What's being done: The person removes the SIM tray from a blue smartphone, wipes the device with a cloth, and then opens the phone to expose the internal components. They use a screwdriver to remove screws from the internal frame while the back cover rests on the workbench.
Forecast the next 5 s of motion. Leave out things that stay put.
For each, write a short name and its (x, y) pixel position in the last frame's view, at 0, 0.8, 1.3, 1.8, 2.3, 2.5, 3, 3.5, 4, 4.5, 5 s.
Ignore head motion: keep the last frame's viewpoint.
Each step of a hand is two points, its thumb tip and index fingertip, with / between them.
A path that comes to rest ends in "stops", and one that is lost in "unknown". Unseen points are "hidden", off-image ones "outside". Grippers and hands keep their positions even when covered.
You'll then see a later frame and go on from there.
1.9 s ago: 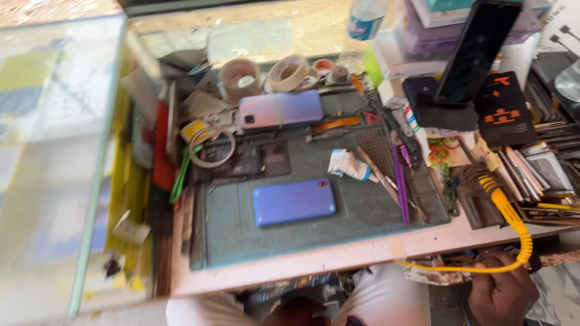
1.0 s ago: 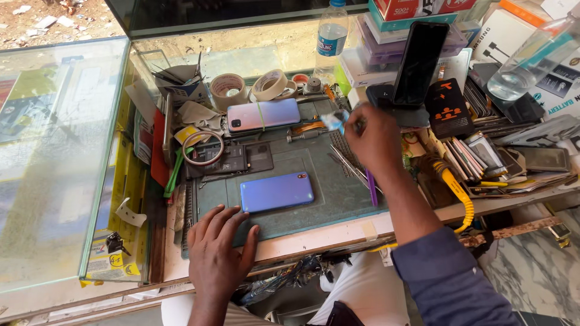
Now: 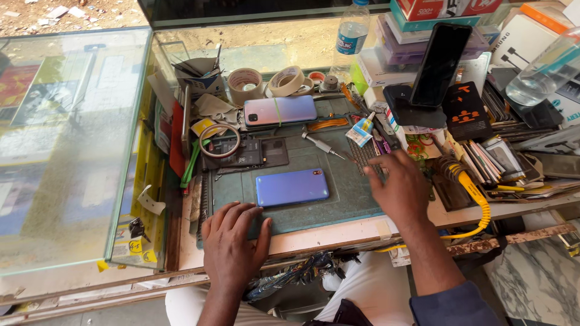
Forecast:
blue smartphone: (292, 187) (295, 192) (308, 201) (309, 198) (296, 200) (293, 201) (297, 192) (305, 195) (306, 190) (289, 194) (271, 208)
left hand: (267, 221)/(257, 210) (280, 225)/(253, 186) (302, 225)/(279, 184) (301, 221)/(288, 191) (288, 214)/(277, 206) (284, 210)/(272, 209) (278, 184)/(273, 175) (277, 187)/(284, 181) (275, 183)/(284, 186) (277, 189)/(265, 180) (262, 190)/(262, 176)
right hand: (363, 174)/(370, 164) (322, 196)/(325, 189) (328, 182)/(317, 173) (337, 174)/(319, 174) (332, 192)/(322, 186) (324, 198)/(321, 195) (333, 230)/(330, 182) (334, 195)/(335, 168) (336, 190)/(332, 174) (312, 211)/(314, 196) (354, 276)/(349, 269)

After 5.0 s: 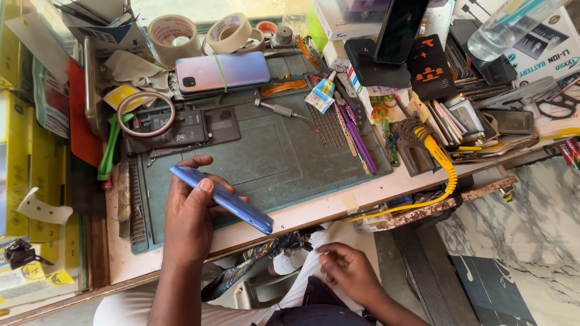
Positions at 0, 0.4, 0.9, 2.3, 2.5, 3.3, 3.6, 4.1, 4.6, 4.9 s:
blue smartphone: (223, 199) (227, 200) (233, 216) (205, 277) (192, 268) (176, 273) (188, 240) (179, 218) (209, 195) (215, 189)
SIM ejector pin on black cord: hidden hidden hidden hidden hidden hidden hidden (274, 188) (266, 201) (263, 203)
left hand: (208, 179)/(208, 159) (217, 182)/(213, 160) (216, 194)/(213, 171) (193, 266)/(222, 221) (171, 241)/(202, 214) (174, 228)/(201, 208) (177, 201)/(212, 182) (145, 189)/(176, 152) (190, 163)/(165, 144) (220, 160)/(182, 147)
right hand: (324, 256)/(318, 247) (333, 235)/(338, 218) (328, 229)/(325, 222) (366, 267)/(347, 252) (443, 250)/(423, 230) unknown

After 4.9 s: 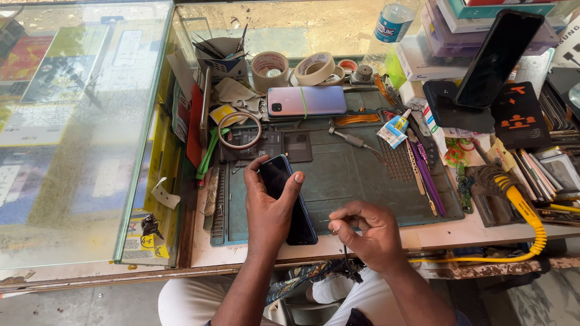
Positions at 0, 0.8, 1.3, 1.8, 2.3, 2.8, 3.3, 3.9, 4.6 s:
SIM ejector pin on black cord: (328, 221) (326, 222) (326, 225) (347, 250) (354, 244) hidden hidden hidden hidden
left hand: (299, 175)/(268, 159) (315, 176)/(275, 156) (320, 178)/(277, 158) (304, 174)/(271, 158) (295, 176)/(263, 155) (283, 183)/(242, 157) stops
right hand: (336, 224)/(333, 219) (331, 227)/(329, 221) (331, 225)/(328, 219) (349, 254)/(349, 245) (336, 248)/(334, 241) (324, 224)/(323, 223) (323, 223)/(327, 222) (323, 218)/(321, 218) (328, 216)/(325, 218)

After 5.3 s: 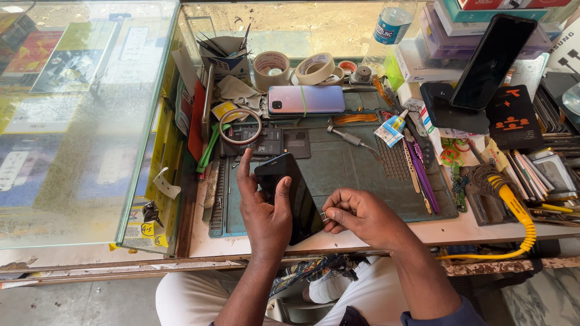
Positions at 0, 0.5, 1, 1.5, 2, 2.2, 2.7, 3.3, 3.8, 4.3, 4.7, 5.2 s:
blue smartphone: (290, 198) (288, 198) (281, 196) (268, 203) (268, 205) (270, 203) (284, 199) (286, 197) (293, 186) (290, 192) (292, 196) (294, 200)
small SIM tray: (324, 216) (325, 214) (373, 179) stops
flat dark metal pry tool: (426, 150) (426, 150) (426, 150) (426, 150) (426, 150) (426, 150) (426, 147) (416, 158) (370, 181) (374, 193) (377, 198) (359, 214)
left hand: (286, 179)/(246, 149) (282, 178)/(244, 150) (270, 176)/(245, 150) (245, 174)/(249, 156) (265, 183)/(249, 160) (275, 181)/(253, 160) (298, 180)/(265, 157) (295, 176)/(263, 156) (278, 174)/(256, 165) (269, 186)/(257, 169) (283, 186)/(270, 174) (298, 205)/(271, 186)
right hand: (329, 212)/(325, 214) (331, 208)/(329, 211) (379, 179)/(381, 175) (381, 177)/(385, 165) (376, 200)/(382, 181) (388, 205)/(391, 191) (426, 155)/(433, 160) (425, 158)/(427, 158) (366, 188)/(365, 164) (372, 195)/(367, 187) (361, 201)/(358, 196) (346, 218)/(342, 203)

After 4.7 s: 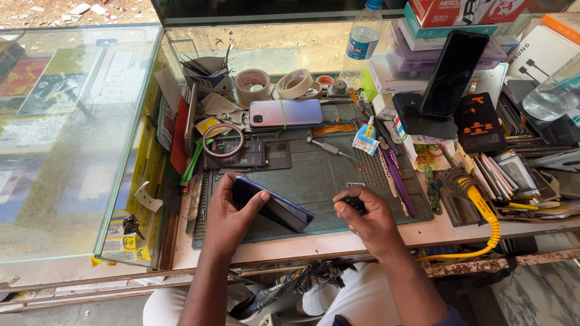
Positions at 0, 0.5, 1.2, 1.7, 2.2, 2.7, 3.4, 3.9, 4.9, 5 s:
flat dark metal pry tool: (354, 204) (334, 218) (326, 214) (349, 202) (337, 219) (351, 201) (333, 216) (333, 216) (323, 223) (323, 222)
left hand: (265, 195)/(252, 184) (279, 212)/(253, 196) (276, 214)/(250, 199) (274, 212)/(250, 198) (275, 211)/(250, 198) (275, 211)/(250, 197) (276, 211)/(253, 198) stops
right hand: (339, 207)/(337, 202) (323, 223)/(318, 208) (323, 225)/(314, 195) (355, 209)/(347, 205) (344, 217)/(334, 202) (352, 208)/(347, 213) (318, 223)/(320, 213) (318, 223)/(319, 213) (315, 226)/(317, 216) (314, 226)/(316, 216)

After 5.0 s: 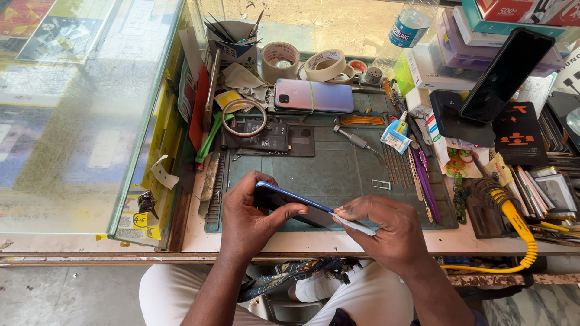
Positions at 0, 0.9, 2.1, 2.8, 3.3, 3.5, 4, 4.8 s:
blue smartphone: (295, 204) (291, 202) (282, 201) (300, 205) (303, 207) (302, 206) (314, 208) (329, 206)
flat dark metal pry tool: (355, 225) (337, 219) (286, 196) (343, 213) (342, 210) (341, 210) (336, 229) (345, 215)
left hand: (306, 207)/(276, 192) (306, 208)/(275, 192) (303, 211)/(281, 192) (323, 213)/(294, 196) (322, 216)/(299, 201) (323, 215)/(299, 201) (331, 216)/(311, 206) (340, 216)/(329, 197)
right hand: (340, 225)/(346, 216) (330, 221)/(330, 207) (304, 209)/(293, 189) (325, 208)/(330, 197) (325, 212)/(330, 202) (325, 213)/(330, 202) (328, 228)/(331, 216) (347, 216)/(349, 205)

